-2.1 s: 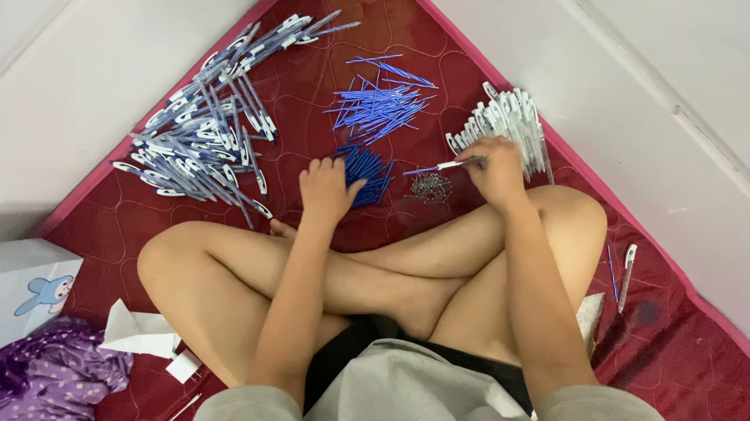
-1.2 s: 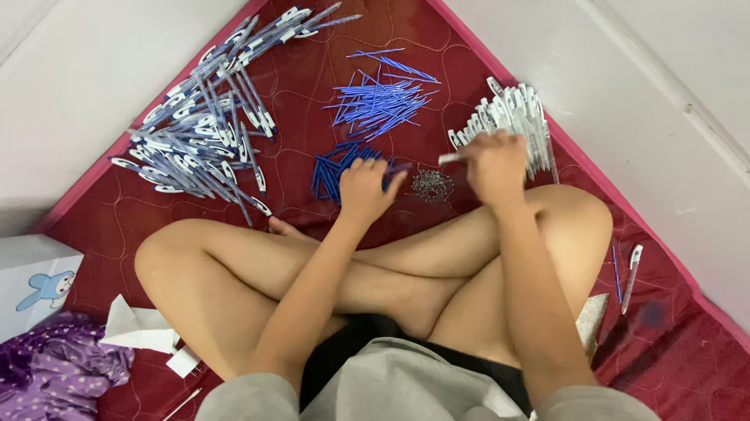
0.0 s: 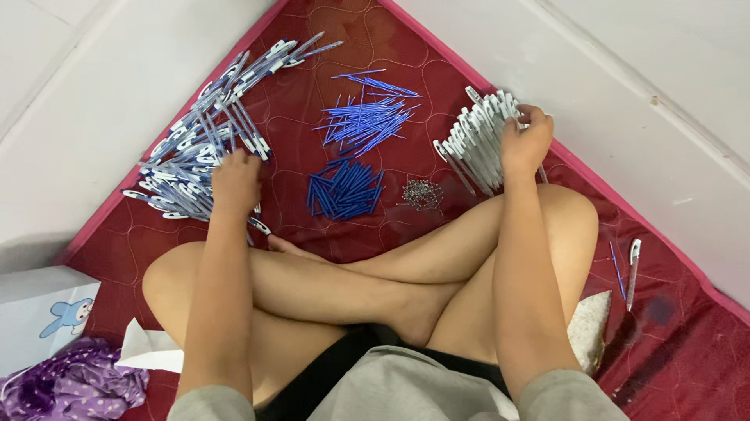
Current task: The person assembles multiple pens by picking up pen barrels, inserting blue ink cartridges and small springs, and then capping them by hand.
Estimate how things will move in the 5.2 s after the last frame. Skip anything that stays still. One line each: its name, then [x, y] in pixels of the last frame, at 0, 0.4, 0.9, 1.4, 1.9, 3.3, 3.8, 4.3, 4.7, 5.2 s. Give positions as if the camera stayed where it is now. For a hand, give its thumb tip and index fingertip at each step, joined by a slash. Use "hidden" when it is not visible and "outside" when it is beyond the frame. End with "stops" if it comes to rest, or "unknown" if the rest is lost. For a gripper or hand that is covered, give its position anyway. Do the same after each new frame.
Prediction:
clear pen barrel with white clip: hidden [230, 147] [366, 184] [414, 157] [412, 174] [440, 153] [464, 131] [524, 110] hidden hidden
thin blue ink refill: hidden hidden hidden hidden hidden [400, 191] [379, 186] [361, 131] hidden hidden
left hand: [260, 185]/[255, 165] [255, 171]/[240, 164] [370, 182]/[360, 162] [377, 182]/[384, 181] [367, 169]/[366, 191] [386, 197]/[388, 209] [383, 188]/[361, 192] [365, 133]/[351, 116] [267, 193]/[234, 170] [254, 186]/[242, 182]
right hand: [509, 118]/[519, 107] [509, 116]/[515, 105] [375, 209]/[374, 207] [388, 169]/[389, 166] [380, 181]/[381, 171] [429, 161]/[426, 150] [455, 140]/[487, 91] [548, 105]/[529, 102] [503, 122]/[510, 125] [502, 118]/[508, 119]

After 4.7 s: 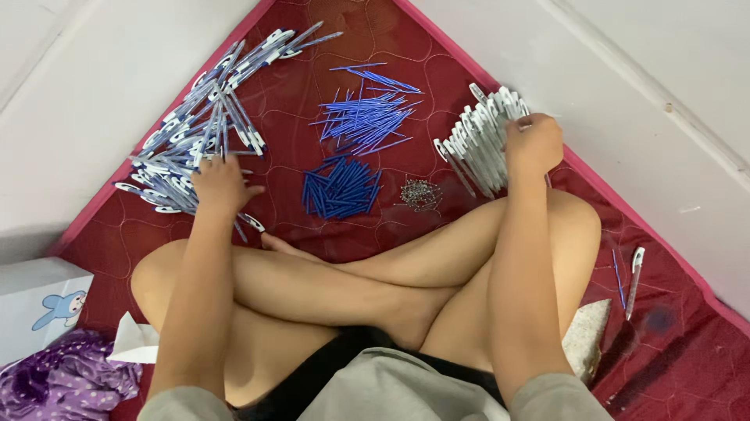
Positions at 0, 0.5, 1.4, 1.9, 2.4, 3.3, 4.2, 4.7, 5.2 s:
clear pen barrel with white clip: hidden hidden [212, 142] [383, 202] [406, 164] [464, 138] [440, 152] [467, 149] [515, 134]
thin blue ink refill: hidden hidden hidden hidden hidden [426, 167] [390, 197] [385, 154] hidden
left hand: [264, 190]/[230, 166] [252, 181]/[239, 177] [225, 155]/[223, 159] [371, 184]/[362, 173] [369, 184]/[375, 202] [355, 200]/[351, 201] [394, 198]/[384, 204] [381, 164]/[377, 167] [286, 138]/[284, 136]
right hand: [510, 122]/[517, 125] [509, 118]/[515, 119] [468, 146]/[464, 139] [379, 201]/[377, 198] [406, 158]/[400, 160] [482, 126]/[477, 112] [446, 139]/[441, 128] [473, 132]/[458, 127] [494, 130]/[505, 133]

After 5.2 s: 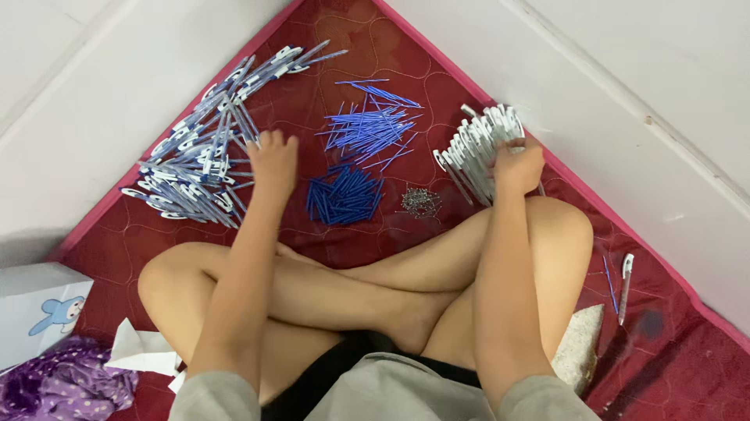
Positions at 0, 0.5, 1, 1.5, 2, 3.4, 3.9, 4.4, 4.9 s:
clear pen barrel with white clip: hidden hidden [388, 210] [407, 209] [429, 192] [498, 148] [509, 135] hidden hidden
thin blue ink refill: hidden hidden hidden hidden [390, 193] [335, 145] [344, 130] [333, 134] hidden
left hand: [293, 146]/[291, 145] [269, 173]/[272, 167] [364, 203]/[358, 192] [384, 204]/[386, 215] [354, 192]/[358, 210] [328, 149]/[337, 158] [342, 136]/[342, 129] [322, 133]/[329, 141] [303, 168]/[282, 178]
right hand: [491, 142]/[501, 145] [497, 143]/[507, 139] [400, 211]/[400, 182] [397, 209]/[398, 215] [408, 193]/[404, 188] [492, 150]/[492, 135] [500, 147]/[501, 123] [490, 146]/[500, 128] [491, 140]/[495, 130]

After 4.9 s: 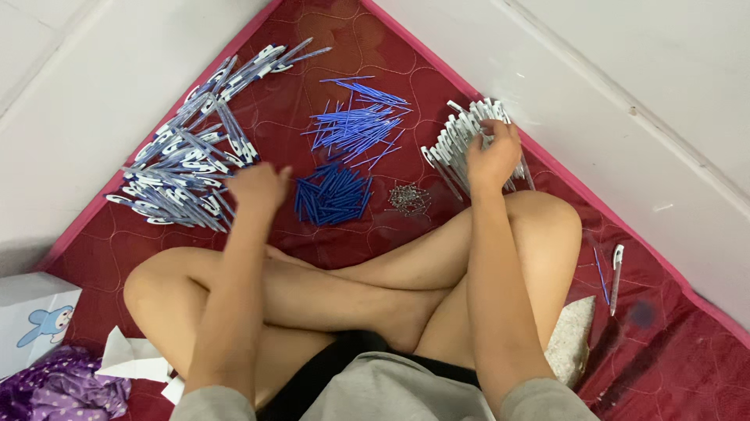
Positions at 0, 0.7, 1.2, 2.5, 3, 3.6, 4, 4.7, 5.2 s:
clear pen barrel with white clip: [234, 216] [234, 218] [242, 189] [403, 170] [439, 145] [432, 152] [432, 161] [450, 150] [498, 152]
thin blue ink refill: hidden hidden hidden hidden [403, 168] [397, 176] [396, 196] [376, 167] hidden
left hand: [289, 170]/[268, 181] [222, 201]/[212, 199] [239, 171]/[236, 163] [372, 184]/[381, 208] [352, 178]/[357, 203] [334, 197]/[308, 205] [380, 205]/[382, 212] [369, 174]/[356, 184] [269, 195]/[267, 196]
right hand: [478, 137]/[481, 126] [480, 136]/[480, 129] [474, 133]/[471, 124] [400, 164]/[396, 169] [442, 136]/[443, 122] [437, 143]/[441, 133] [432, 152]/[434, 141] [451, 140]/[473, 115] [483, 138]/[490, 141]

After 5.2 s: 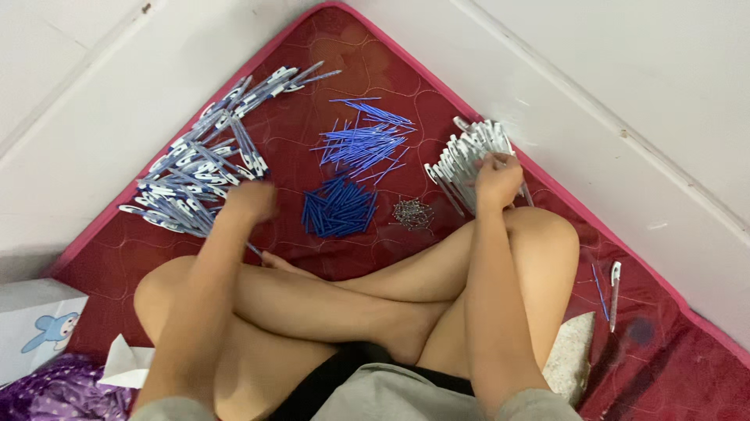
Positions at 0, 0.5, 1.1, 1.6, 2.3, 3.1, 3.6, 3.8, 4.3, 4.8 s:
clear pen barrel with white clip: [236, 235] [240, 235] [356, 235] [383, 197] [387, 207] [435, 179] [417, 186] [421, 184] [402, 187] [382, 200]
thin blue ink refill: hidden hidden hidden hidden hidden [395, 194] [380, 213] [374, 214] [367, 219] [364, 218]
left hand: [272, 206]/[270, 206] [250, 227]/[251, 227] [359, 227]/[357, 225] [384, 229]/[390, 230] [359, 215]/[361, 238] [329, 218]/[312, 230] [365, 218]/[370, 225] [352, 219]/[355, 230] [358, 219]/[345, 236] [359, 218]/[339, 236]
right hand: [478, 153]/[484, 156] [489, 153]/[491, 148] [369, 240]/[368, 226] [390, 208]/[372, 204] [383, 212]/[383, 206] [440, 176]/[437, 167] [414, 186]/[413, 176] [418, 184]/[418, 174] [403, 197]/[436, 159] [382, 217]/[381, 215]

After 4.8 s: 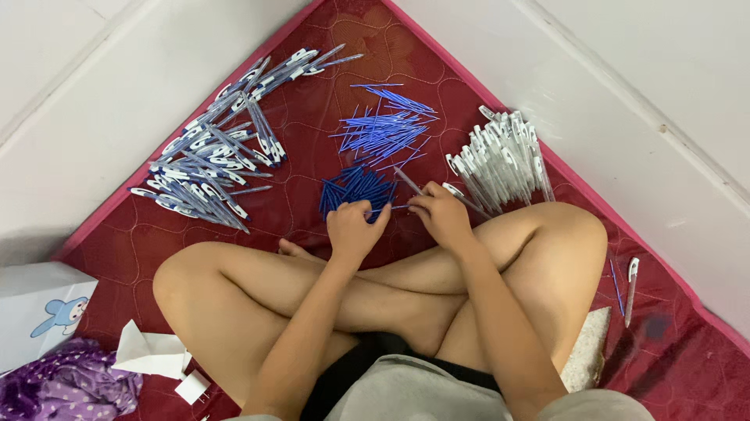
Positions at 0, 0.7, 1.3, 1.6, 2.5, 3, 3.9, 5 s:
clear pen barrel with white clip: [418, 191] [469, 173] [514, 151] hidden hidden hidden hidden hidden
clear pen barrel with white clip: hidden hidden hidden [226, 200] [379, 204] [414, 209] [459, 184] [478, 170]
thin blue ink refill: [394, 208] [371, 172] hidden hidden hidden hidden hidden hidden
thin blue ink refill: hidden hidden hidden hidden hidden hidden [414, 192] [396, 197]
left hand: [390, 208]/[369, 226] [367, 180]/[365, 190] [260, 191]/[262, 185] [237, 202]/[241, 201] [359, 202]/[354, 187] [384, 206]/[381, 229] [351, 199]/[326, 200] [413, 203]/[383, 198]
right hand: [410, 209]/[409, 206] [465, 195]/[459, 168] [494, 159]/[507, 157] [492, 164]/[508, 150] [395, 221]/[396, 189] [407, 211]/[403, 207] [461, 190]/[453, 183] [472, 176]/[468, 169]

